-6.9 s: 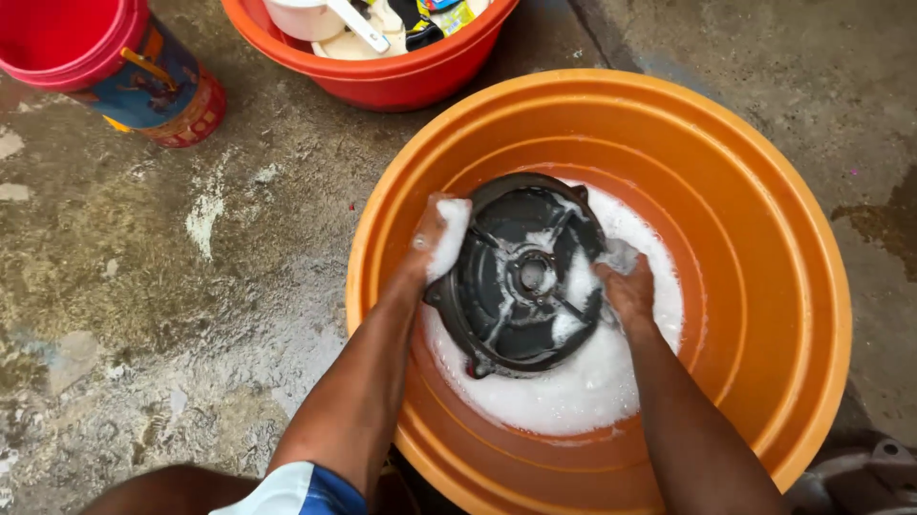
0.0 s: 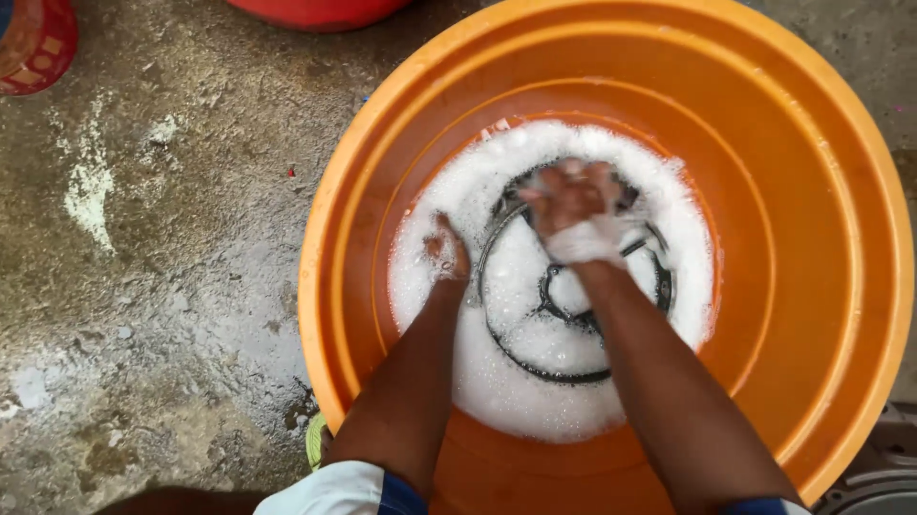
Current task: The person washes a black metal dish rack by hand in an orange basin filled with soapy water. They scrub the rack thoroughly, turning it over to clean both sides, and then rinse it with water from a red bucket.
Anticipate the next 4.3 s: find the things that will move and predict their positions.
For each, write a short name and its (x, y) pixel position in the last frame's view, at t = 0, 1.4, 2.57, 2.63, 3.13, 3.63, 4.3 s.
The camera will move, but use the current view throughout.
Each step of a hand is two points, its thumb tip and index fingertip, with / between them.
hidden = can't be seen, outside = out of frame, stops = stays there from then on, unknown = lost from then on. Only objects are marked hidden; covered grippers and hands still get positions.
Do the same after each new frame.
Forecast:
round black metal rack: hidden hidden hidden hidden hidden (570, 281) (582, 267)
left hand: (451, 217)/(438, 218) (509, 205)/(486, 211) (483, 208)/(465, 210) (486, 192)/(465, 194) (517, 185)/(476, 185) (455, 150)/(461, 185) (438, 217)/(459, 204)
right hand: (621, 192)/(599, 197) (594, 183)/(611, 180) (604, 185)/(631, 186) (609, 187)/(637, 192) (615, 195)/(627, 196) (603, 144)/(581, 154) (560, 192)/(567, 174)

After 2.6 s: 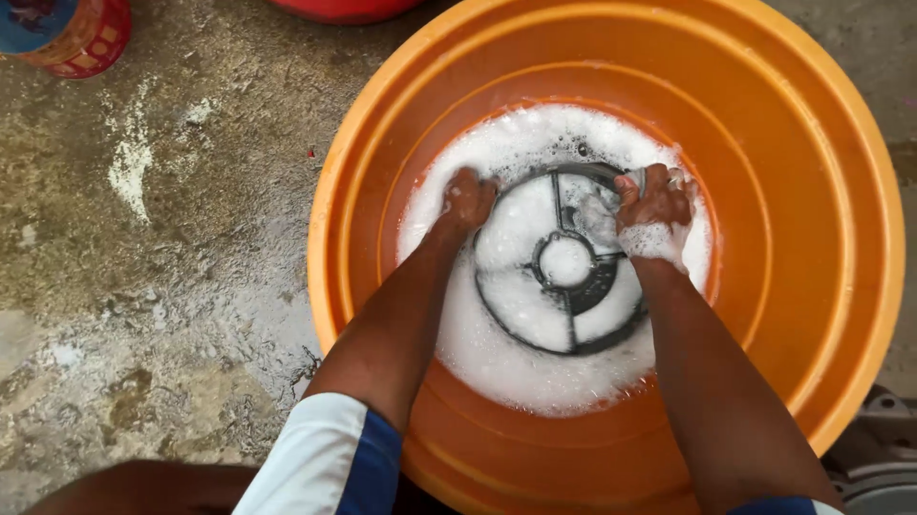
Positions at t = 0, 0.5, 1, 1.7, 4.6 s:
left hand: (496, 183)/(477, 186) (523, 169)/(486, 173) (463, 130)/(470, 171) (449, 207)/(470, 195) (484, 182)/(520, 195)
right hand: (616, 181)/(644, 187) (619, 184)/(632, 188) (608, 132)/(587, 142) (567, 184)/(575, 167) (518, 203)/(518, 196)

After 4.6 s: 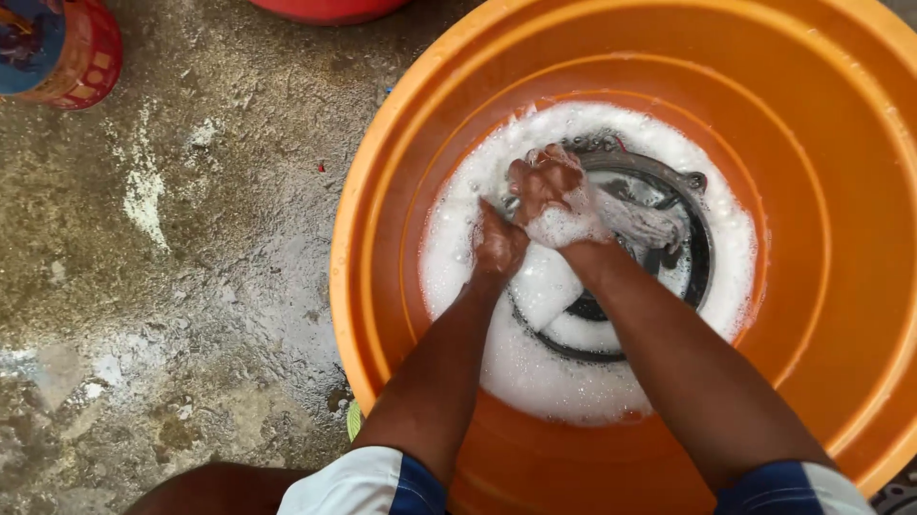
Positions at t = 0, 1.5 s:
left hand: (481, 180)/(521, 186) (488, 205)/(483, 211)
right hand: (519, 202)/(519, 195) (593, 161)/(599, 135)

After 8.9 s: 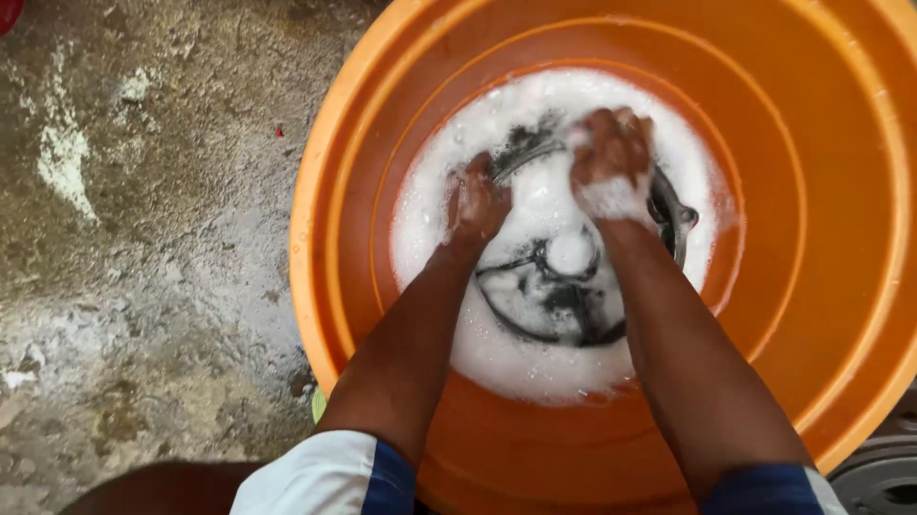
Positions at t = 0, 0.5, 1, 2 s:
left hand: (473, 172)/(484, 157) (501, 178)/(473, 168) (501, 184)/(464, 156) (514, 177)/(463, 150)
right hand: (576, 148)/(579, 130) (623, 157)/(632, 163) (485, 183)/(486, 180) (612, 156)/(625, 147)

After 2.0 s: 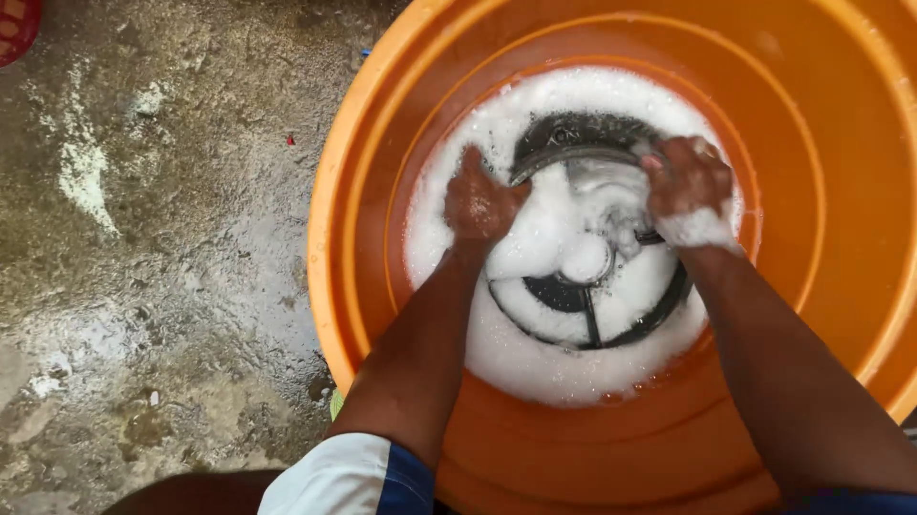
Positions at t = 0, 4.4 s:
left hand: (528, 179)/(475, 151) (467, 119)/(474, 119)
right hand: (630, 155)/(645, 145) (582, 151)/(577, 119)

